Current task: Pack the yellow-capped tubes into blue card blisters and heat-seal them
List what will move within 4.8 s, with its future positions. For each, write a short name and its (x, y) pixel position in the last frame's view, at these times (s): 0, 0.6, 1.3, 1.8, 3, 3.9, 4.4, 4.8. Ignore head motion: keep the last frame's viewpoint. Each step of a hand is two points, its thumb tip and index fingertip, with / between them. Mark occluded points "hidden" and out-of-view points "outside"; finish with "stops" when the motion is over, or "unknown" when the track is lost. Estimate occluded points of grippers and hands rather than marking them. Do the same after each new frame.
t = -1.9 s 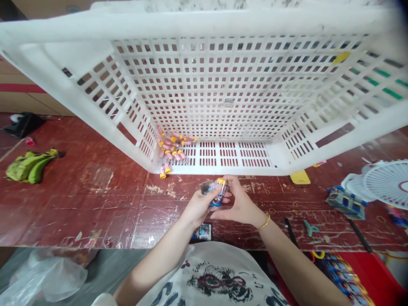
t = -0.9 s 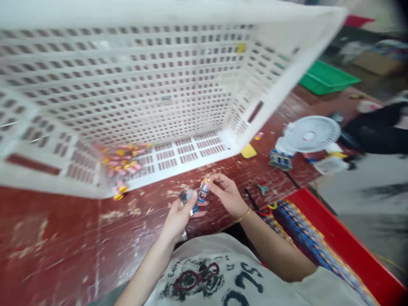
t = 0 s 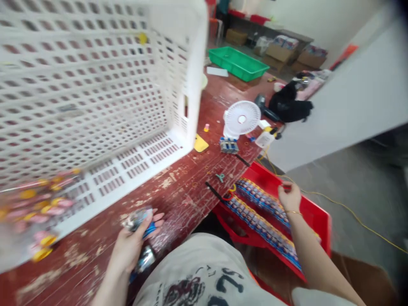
stack of blue printed sleeves: (140, 224) (76, 276) (97, 241) (100, 241) (103, 238) (143, 217) (139, 227) (55, 305)
yellow-capped pink tube: hidden (53, 190) (97, 210) (108, 206) (123, 224) (285, 208) hidden hidden
left hand: (156, 214)/(156, 210) (77, 265)/(97, 251) (114, 234)/(114, 229) (117, 232)/(116, 233) (119, 224)/(129, 220) (158, 210)/(156, 202) (149, 219)/(150, 209) (72, 282)/(84, 272)
right hand: (277, 184)/(279, 183) (39, 200)/(41, 191) (99, 221)/(103, 203) (111, 217)/(113, 201) (124, 248)/(121, 215) (289, 194)/(289, 197) (270, 187)/(270, 186) (90, 229)/(85, 232)

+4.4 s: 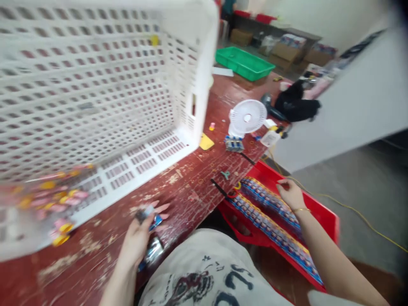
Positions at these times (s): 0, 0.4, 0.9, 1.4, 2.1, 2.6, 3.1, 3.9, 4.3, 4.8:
stack of blue printed sleeves: (149, 218) (75, 282) (74, 284) (74, 279) (89, 264) (90, 246) (104, 243) (152, 219) (154, 216) (77, 279)
yellow-capped pink tube: hidden hidden (74, 212) (85, 237) (91, 237) (107, 243) (125, 225) (297, 204) hidden hidden
left hand: (158, 210)/(158, 202) (90, 263)/(99, 256) (76, 270)/(91, 261) (87, 262)/(97, 255) (102, 247)/(112, 238) (98, 229)/(115, 222) (122, 233)/(131, 224) (157, 209)/(159, 202) (159, 210)/(158, 205) (84, 264)/(92, 254)
right hand: (275, 186)/(275, 184) (104, 218)/(99, 221) (78, 225)/(69, 229) (85, 232)/(93, 223) (87, 231)/(98, 223) (110, 273)/(99, 236) (128, 250)/(119, 219) (296, 186)/(301, 194) unknown

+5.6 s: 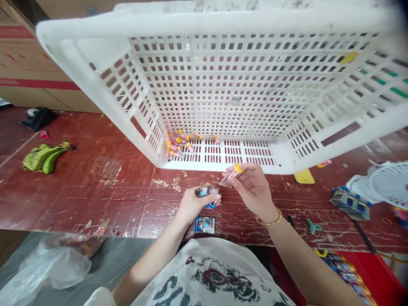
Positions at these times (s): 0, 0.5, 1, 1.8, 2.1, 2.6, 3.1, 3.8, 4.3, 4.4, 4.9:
stack of blue printed sleeves: (208, 196) (210, 200) (220, 196) (219, 199) (230, 211) (247, 217) (237, 204) (184, 197) (206, 191) (206, 192) (211, 195)
yellow-capped pink tube: (233, 173) (221, 180) (227, 190) (232, 192) (241, 194) outside hidden hidden hidden hidden hidden
yellow-capped pink tube: (216, 139) (216, 139) (216, 139) (216, 139) (216, 139) (216, 139) (216, 139) (215, 143) (222, 166) (220, 168) (217, 186)
left hand: (219, 197)/(216, 197) (224, 195)/(223, 194) (232, 183)/(236, 189) (234, 193)/(234, 194) (239, 193)/(241, 198) (263, 222)/(253, 210) (253, 206)/(245, 202) (192, 185)/(192, 187) (218, 187)/(213, 188) (218, 188)/(214, 188) (218, 175)/(222, 180)
right hand: (232, 181)/(239, 173) (223, 183)/(226, 178) (219, 212)/(227, 183) (222, 208)/(232, 184) (249, 191)/(249, 190) outside outside (213, 144)/(213, 136) (221, 171)/(224, 164) (219, 172)/(222, 166) (211, 204)/(215, 179)

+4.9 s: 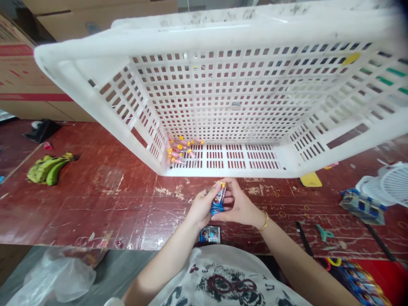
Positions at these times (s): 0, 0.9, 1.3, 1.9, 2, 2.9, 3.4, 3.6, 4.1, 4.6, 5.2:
stack of blue printed sleeves: (215, 204) (218, 207) (219, 208) (262, 255) (266, 259) (240, 224) (200, 201) (208, 199) (219, 200) (223, 197) (223, 194)
yellow-capped pink tube: (221, 193) (227, 192) (228, 193) (388, 272) outside hidden hidden hidden hidden hidden hidden
yellow-capped pink tube: hidden hidden hidden hidden hidden hidden (196, 151) (219, 163) (233, 177) (231, 197) (237, 198)
left hand: (222, 184)/(226, 188) (230, 194)/(230, 195) (230, 196)/(231, 197) (277, 258)/(273, 247) (281, 271)/(276, 263) (249, 224)/(245, 223) (207, 199)/(209, 198) (216, 197)/(215, 196) (232, 207)/(224, 204) (234, 190)/(237, 191) (239, 198)/(241, 199)
right hand: (215, 214)/(219, 187) (221, 208)/(229, 188) (221, 210)/(231, 190) outside outside (300, 221)/(298, 216) (193, 151)/(194, 147) (216, 164)/(219, 154) (232, 187)/(236, 172) (225, 222)/(231, 190) (227, 214)/(236, 191)

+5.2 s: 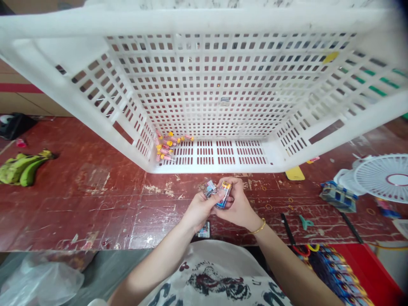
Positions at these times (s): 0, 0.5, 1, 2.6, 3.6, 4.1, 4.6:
stack of blue printed sleeves: (211, 190) (210, 190) (208, 191) (240, 201) (186, 199) (200, 189) (213, 189)
yellow-capped pink tube: (189, 139) (189, 139) (189, 139) hidden (189, 139) (220, 155) (219, 172)
left hand: (225, 193)/(228, 194) (225, 194)/(227, 195) (226, 195)/(227, 196) (254, 209)/(245, 200) (189, 193)/(192, 195) (205, 185)/(206, 188) (219, 194)/(213, 190)

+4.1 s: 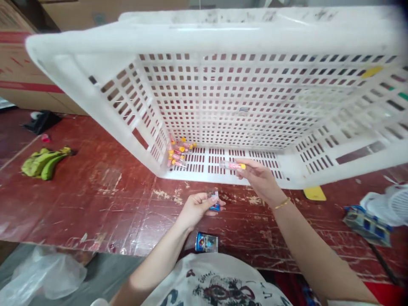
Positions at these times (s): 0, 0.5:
stack of blue printed sleeves: (214, 201) (228, 204)
yellow-capped pink tube: (235, 166) (245, 189)
left hand: (220, 198)/(220, 201) (235, 211)/(227, 204)
right hand: (238, 169)/(236, 159) (243, 188)/(244, 184)

